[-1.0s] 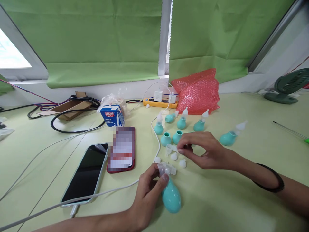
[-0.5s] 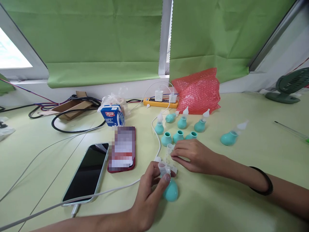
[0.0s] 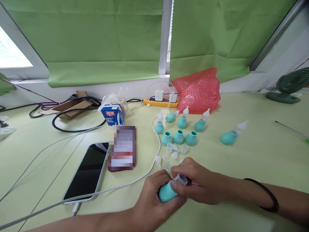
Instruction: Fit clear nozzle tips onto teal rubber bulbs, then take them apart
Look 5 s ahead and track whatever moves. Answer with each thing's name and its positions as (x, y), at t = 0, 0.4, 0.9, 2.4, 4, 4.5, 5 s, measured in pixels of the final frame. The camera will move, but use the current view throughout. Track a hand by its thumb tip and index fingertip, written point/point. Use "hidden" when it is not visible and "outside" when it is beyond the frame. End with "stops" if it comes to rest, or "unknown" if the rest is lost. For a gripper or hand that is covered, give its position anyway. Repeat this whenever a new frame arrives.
teal rubber bulb: (167, 192) (170, 198) (171, 202) (177, 189) (208, 137) stops
teal rubber bulb: (228, 138) (228, 138) (228, 138) (228, 138) (228, 138) (231, 137) (207, 199)
clear plastic collar: (181, 180) (178, 188) (190, 161) hidden (195, 156) stops
clear plastic collar: (238, 131) (238, 131) (238, 131) (238, 131) hidden (238, 129) (229, 187)
clear nozzle tip: (243, 125) (243, 125) (243, 125) (243, 125) hidden (242, 124) (228, 129)
left hand: (185, 196)/(181, 192) (188, 205)/(185, 197) (185, 207)/(186, 197) (184, 196)/(175, 181) (174, 200)/(184, 186) (173, 199)/(184, 189) (186, 218)/(187, 179)
right hand: (172, 185)/(187, 188) (171, 185)/(190, 193) (184, 156)/(204, 160) (189, 195)/(183, 180) (219, 133)/(213, 129) (239, 128)/(230, 124) (230, 201)/(226, 204)

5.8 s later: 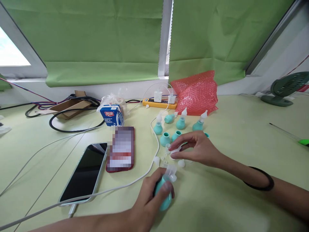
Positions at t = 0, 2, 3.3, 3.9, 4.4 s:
teal rubber bulb: (164, 195) (166, 199) (166, 197) (174, 220) (174, 191)
clear plastic collar: (171, 173) (162, 168) (175, 175) (188, 166) (203, 143)
left hand: (171, 184)/(176, 187) (165, 172)/(166, 175) (178, 190)/(171, 193) (190, 230)/(190, 218) (186, 206)/(182, 184)
right hand: (173, 159)/(171, 152) (173, 170)/(171, 172) (166, 181)/(183, 182) (174, 151)/(189, 166) (202, 146)/(203, 144)

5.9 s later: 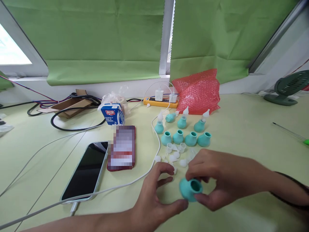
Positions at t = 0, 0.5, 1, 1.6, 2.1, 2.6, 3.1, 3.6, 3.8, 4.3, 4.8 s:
teal rubber bulb: (190, 189) (226, 129) (214, 132) stops
teal rubber bulb: (199, 126) (199, 126) (199, 126) (192, 159) (171, 197) (164, 194) (169, 191) (171, 202) (172, 208) (168, 206) (164, 209)
clear plastic collar: (204, 119) (204, 119) (204, 119) (206, 145) (181, 186) (162, 167) (163, 167) (165, 170) (167, 172) (166, 171) (169, 172)
clear nozzle tip: (206, 114) (206, 114) (206, 114) (214, 132) (186, 155) hidden hidden hidden hidden hidden hidden
left hand: (185, 204)/(175, 174) (181, 190)/(186, 196) (176, 186)/(185, 197) (173, 191)/(172, 169) (184, 196)/(184, 193) (164, 170)/(171, 170) (164, 168)/(165, 168) (169, 174)/(166, 179) (170, 178)/(168, 177) (169, 175)/(166, 176) (174, 175)/(168, 180)
right hand: (199, 195)/(198, 191) (229, 129)/(224, 126) (209, 112)/(212, 107) (203, 141)/(199, 139) (173, 143)/(176, 163) (167, 158)/(170, 153) (170, 156)/(168, 154) (174, 178)/(168, 174) (175, 180)/(170, 177) (176, 180)/(170, 176) (178, 181)/(173, 180)

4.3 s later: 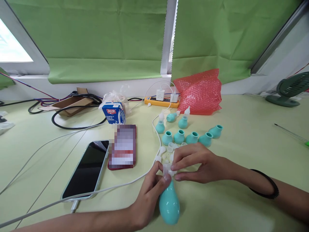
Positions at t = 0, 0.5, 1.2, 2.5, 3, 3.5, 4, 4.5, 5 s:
teal rubber bulb: (169, 206) (165, 209) (165, 208) (160, 199) (160, 196) (158, 188) (160, 190) (159, 193) (170, 206)
clear plastic collar: (168, 171) (170, 171) (172, 172) (180, 181) (177, 179) (175, 172) (175, 172) (174, 171) (178, 175)
left hand: (170, 174)/(167, 176) (175, 175)/(169, 180) (175, 176)/(170, 179) (175, 179)/(179, 190) (173, 175)/(179, 190) (170, 171)/(179, 184) (171, 170)/(178, 182) (170, 168)/(176, 178) (182, 185)/(168, 199)
right hand: (178, 180)/(171, 175) (180, 181)/(175, 180) (182, 182)/(178, 182) (190, 193)/(182, 184) (182, 184)/(178, 183) (183, 181)/(179, 180) (181, 174)/(181, 178) (179, 157)/(179, 160) (173, 153)/(172, 157)

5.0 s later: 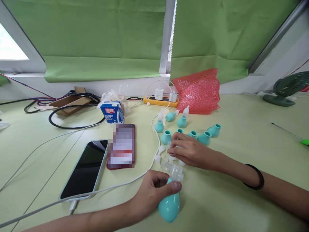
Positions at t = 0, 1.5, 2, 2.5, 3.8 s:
teal rubber bulb: (169, 204) (182, 215) (174, 186) (173, 177) (175, 178)
clear plastic collar: (177, 174) (175, 148) hidden hidden hidden
left hand: (181, 184)/(168, 197) outside/(190, 204) (183, 195)/(174, 182) (177, 183)/(178, 171) (179, 190)/(170, 170)
right hand: (172, 152)/(171, 156) (174, 153)/(188, 155) (168, 155)/(170, 150) (192, 118)/(193, 115) (179, 195)/(177, 181)

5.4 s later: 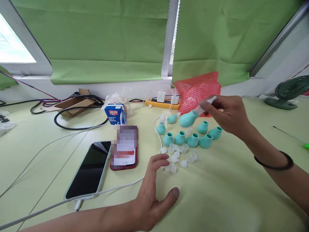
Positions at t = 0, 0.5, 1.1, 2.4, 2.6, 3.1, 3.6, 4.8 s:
teal rubber bulb: hidden (165, 188) (162, 184) (166, 186) (168, 183) (165, 176) (166, 177) (168, 183)
clear plastic collar: hidden (173, 176) (170, 169) (161, 164) (160, 166) (161, 175) (163, 181) (168, 182)
clear nozzle tip: hidden (177, 167) (173, 156) hidden hidden hidden hidden hidden
left hand: (172, 191)/(172, 165) (178, 186)/(181, 187) (174, 174)/(169, 178) (162, 168)/(166, 165) (165, 173)/(167, 171) (166, 179)/(170, 171) (167, 185)/(170, 172) (172, 188)/(176, 179)

